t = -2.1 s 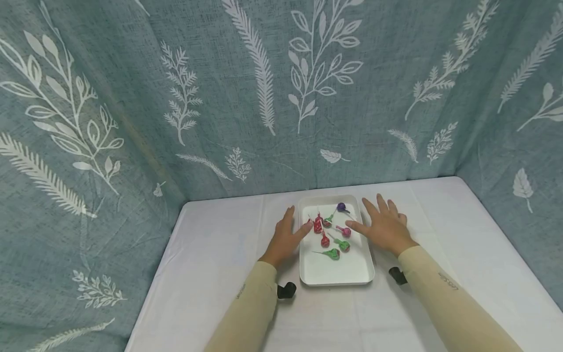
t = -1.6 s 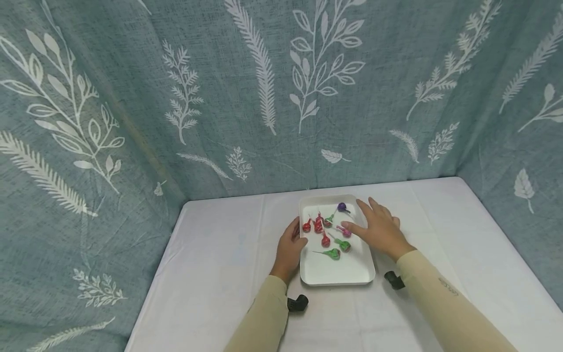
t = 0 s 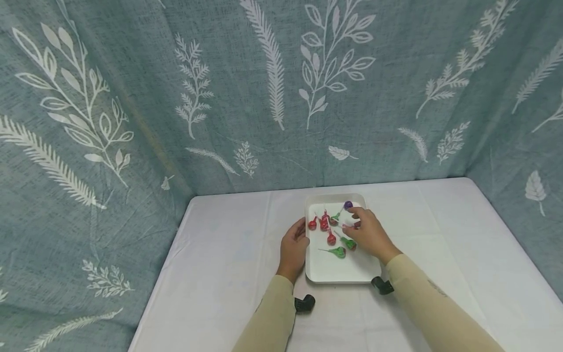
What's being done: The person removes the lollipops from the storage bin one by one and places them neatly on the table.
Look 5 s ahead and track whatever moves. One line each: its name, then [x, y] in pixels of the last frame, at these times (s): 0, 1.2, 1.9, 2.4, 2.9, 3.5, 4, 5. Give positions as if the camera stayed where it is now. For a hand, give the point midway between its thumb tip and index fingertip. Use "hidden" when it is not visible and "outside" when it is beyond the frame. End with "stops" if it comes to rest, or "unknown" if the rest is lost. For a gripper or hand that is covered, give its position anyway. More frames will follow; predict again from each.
pink lollipop: hidden [344, 232] [345, 229] [344, 224] [349, 219] [353, 218] [358, 215] [369, 209]
right hand: [333, 217] [328, 231] [327, 226] [329, 224] [333, 218] [340, 215] [344, 213] [356, 206]

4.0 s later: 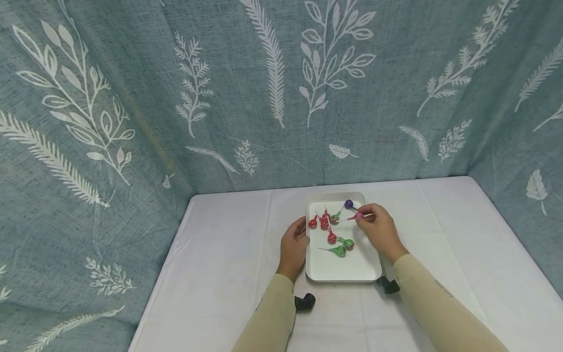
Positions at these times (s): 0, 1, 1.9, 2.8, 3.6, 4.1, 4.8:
pink lollipop: [358, 216] [370, 209] [379, 208] [389, 204] [395, 202] stops
right hand: [345, 213] [356, 206] [365, 205] [376, 202] stops

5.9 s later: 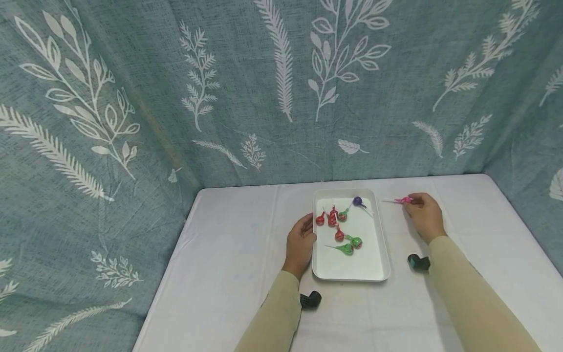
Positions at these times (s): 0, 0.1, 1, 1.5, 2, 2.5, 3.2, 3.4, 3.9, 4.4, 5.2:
right hand: [392, 198] [392, 198] [393, 198] [394, 197] [386, 195] [376, 195] [364, 193] [360, 193] [352, 188] [344, 187] [339, 190]

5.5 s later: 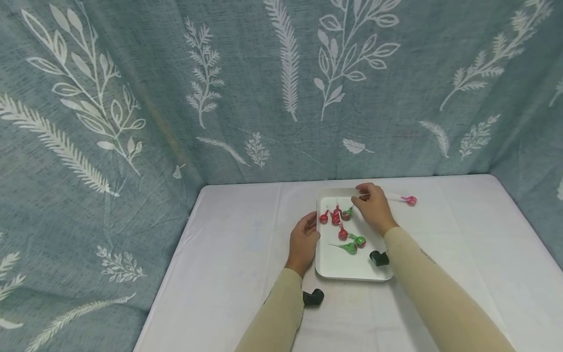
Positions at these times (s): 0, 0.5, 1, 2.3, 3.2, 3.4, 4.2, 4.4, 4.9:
purple lollipop: [363, 198] [364, 198] [358, 202] [356, 203] [361, 202] [362, 202] [367, 201] [369, 200] [375, 198]
right hand: [342, 192] [343, 195] [342, 199] [337, 203] [341, 199] [342, 199] [347, 197] [350, 198] [358, 197]

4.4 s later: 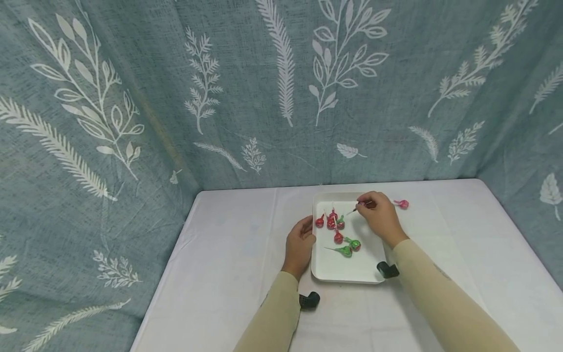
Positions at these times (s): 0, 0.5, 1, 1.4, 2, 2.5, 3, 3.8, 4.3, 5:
purple lollipop: [363, 204] [369, 203] [376, 206] [385, 207] [395, 209] [402, 211] [409, 212] [405, 211] stops
right hand: [345, 202] [353, 202] [361, 204] [368, 205] [378, 206] [386, 208] [392, 208] stops

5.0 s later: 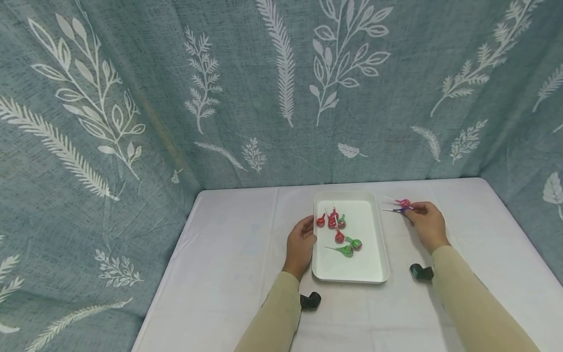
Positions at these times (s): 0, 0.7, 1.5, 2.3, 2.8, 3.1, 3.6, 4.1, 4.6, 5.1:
right hand: [394, 207] [394, 205] [381, 204] [360, 203] [348, 204] [341, 206] [334, 208] [330, 211] [328, 218] [326, 222]

